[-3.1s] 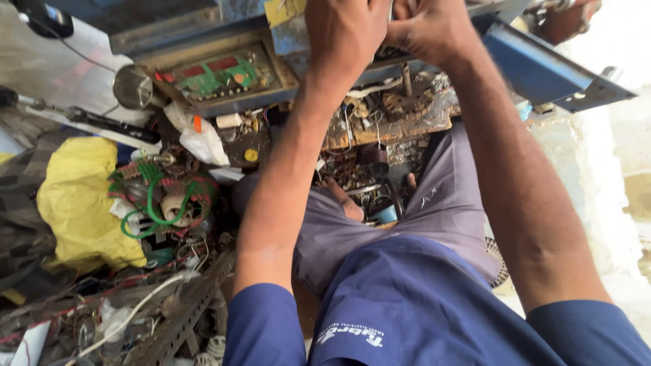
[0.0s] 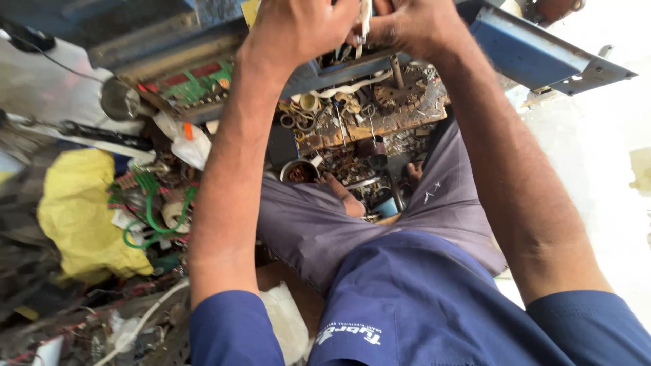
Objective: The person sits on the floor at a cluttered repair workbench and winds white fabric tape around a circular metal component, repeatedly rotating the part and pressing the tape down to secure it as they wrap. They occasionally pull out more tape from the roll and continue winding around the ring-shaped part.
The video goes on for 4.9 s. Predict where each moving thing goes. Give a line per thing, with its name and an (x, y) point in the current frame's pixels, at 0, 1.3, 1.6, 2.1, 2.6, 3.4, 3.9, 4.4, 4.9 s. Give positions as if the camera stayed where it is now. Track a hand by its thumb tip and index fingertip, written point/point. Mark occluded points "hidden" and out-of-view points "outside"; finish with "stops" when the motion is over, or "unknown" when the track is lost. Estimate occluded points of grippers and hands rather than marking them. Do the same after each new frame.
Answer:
tape-wrapped ring-shaped motor stator: (364, 33) (343, 2) outside outside outside outside outside outside outside
white fabric tape strip: (365, 15) (400, 25) (400, 18) outside outside outside outside outside outside
right hand: (354, 33)/(385, 28) (370, 47)/(372, 1) (371, 43)/(375, 11) (398, 26)/(389, 2) outside (367, 31)/outside (368, 16)/outside outside outside

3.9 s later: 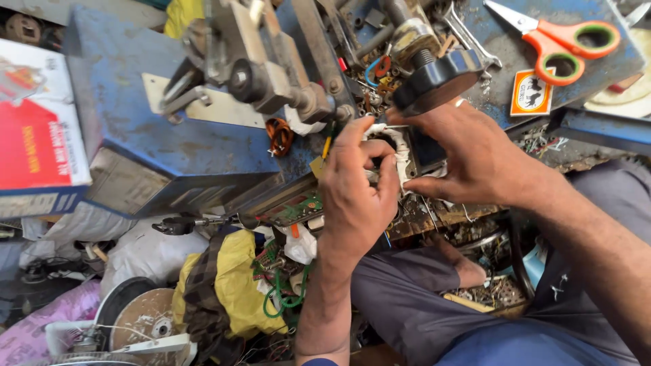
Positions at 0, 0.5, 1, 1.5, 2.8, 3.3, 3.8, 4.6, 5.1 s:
tape-wrapped ring-shaped motor stator: (387, 158) (385, 162) (387, 162) (373, 164) (367, 161) (368, 156) (367, 166) (372, 163) (374, 170)
white fabric tape strip: (459, 103) (393, 177) (380, 162) (376, 178) (354, 169) (367, 151) (344, 154) (410, 161) (402, 151)
left hand: (390, 156)/(363, 120) (374, 165)/(342, 137) (367, 158)/(342, 129) (398, 182)/(380, 168) (369, 157)/(364, 154) (354, 150)/(353, 148) (361, 160)/(366, 148) (397, 166)/(391, 160) (388, 172)/(380, 169)
right hand: (409, 188)/(397, 116) (411, 179)/(402, 168) (429, 160)/(425, 151) (413, 150)/(420, 138) (399, 152)/(399, 140) (397, 146)/(391, 135) (387, 168)/(373, 147) (439, 161)/(437, 150) (418, 138)/(426, 129)

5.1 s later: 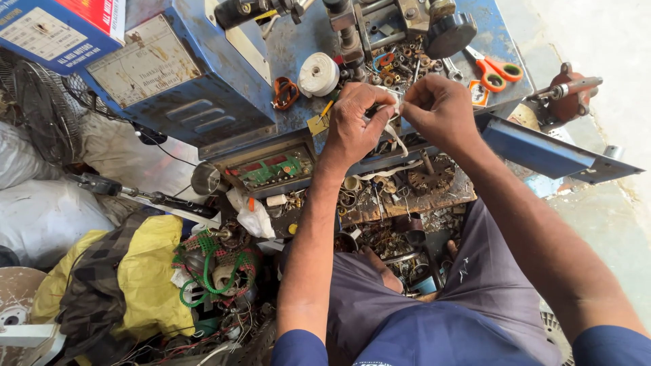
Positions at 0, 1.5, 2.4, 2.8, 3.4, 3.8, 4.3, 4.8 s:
white fabric tape strip: (398, 106) (498, 101) (521, 74) (472, 75) (386, 115) (399, 109) (377, 113) (375, 101)
orange-handled scissors: (487, 67) (440, 111) (456, 96) (455, 91) (452, 82) stops
left hand: (394, 108)/(390, 103) (391, 107)/(391, 104) (373, 99)/(376, 88) (371, 100)/(374, 87) (381, 109)/(382, 103) (384, 114)/(386, 94) (383, 107)/(377, 103) (378, 102)/(375, 94)
right hand: (403, 107)/(408, 103) (440, 125)/(437, 115) (464, 106)/(463, 102) (412, 105)/(414, 95) (394, 111)/(387, 100) (401, 110)/(393, 109) (386, 114)/(382, 102) (395, 112)/(390, 103)

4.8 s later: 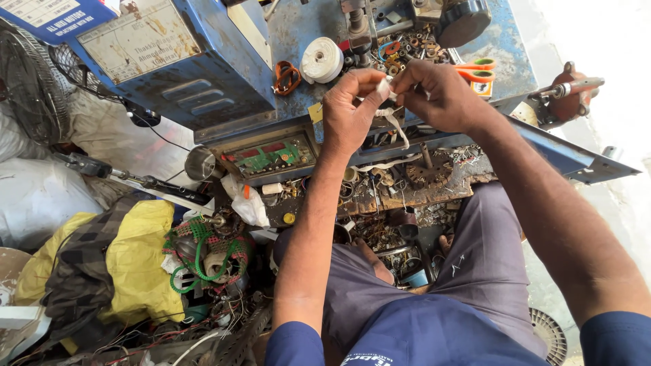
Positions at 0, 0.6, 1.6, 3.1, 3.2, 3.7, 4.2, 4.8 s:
tape-wrapped ring-shaped motor stator: (382, 98) (382, 97) (396, 96) (396, 98) (397, 97) (392, 94) (387, 95) (388, 98)
white fabric tape strip: (384, 88) (384, 86) (419, 102) (404, 86) (405, 87) (398, 96) stops
orange-handled scissors: (466, 71) (466, 71) (466, 71) (459, 113) (457, 112) (437, 98) (430, 101) (484, 58)
left hand: (387, 89)/(385, 81) (375, 82)/(372, 69) (412, 99)/(420, 76) (400, 95)/(400, 65) (401, 96)/(400, 66) (385, 87)/(390, 66) (379, 94)/(393, 66) (380, 91)/(399, 57)
right hand: (404, 100)/(399, 91) (395, 99)/(395, 90) (428, 111)/(427, 110) (464, 117)/(456, 106) (461, 114)/(453, 103) (442, 97)/(428, 85) (437, 98)/(427, 90) (493, 50)/(490, 45)

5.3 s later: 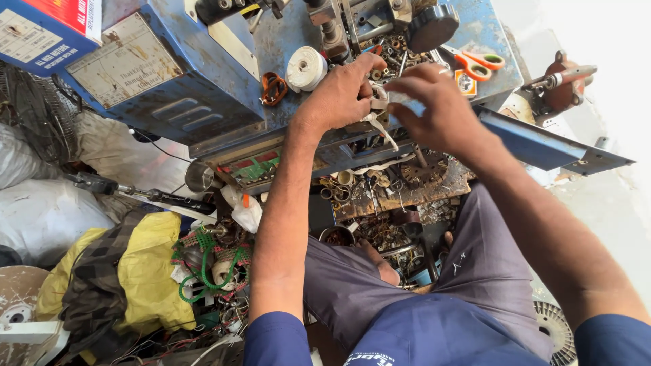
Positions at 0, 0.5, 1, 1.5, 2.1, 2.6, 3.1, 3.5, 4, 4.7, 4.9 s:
white fabric tape strip: (378, 103) (368, 105) (373, 111) (378, 118) (381, 123) (393, 120) (397, 110) (406, 107) (400, 106) (396, 106) (392, 107)
left hand: (365, 102)/(380, 66) (348, 102)/(363, 92) (374, 116)/(381, 119) (387, 130)/(377, 95) (384, 130)/(382, 106) (381, 118)/(366, 68) (363, 102)/(358, 74) (392, 96)/(395, 51) (365, 120)/(376, 108) (375, 123)/(386, 115) (380, 119)/(384, 104)
right hand: (394, 106)/(390, 91) (391, 108)/(386, 99) (386, 121)/(376, 104) (386, 121)/(386, 115) (391, 129)/(391, 118) (389, 130)/(393, 120) (403, 116)/(407, 113) (414, 112)/(417, 112) (412, 112)/(413, 106) (411, 109)/(406, 113) (405, 112)/(404, 118)

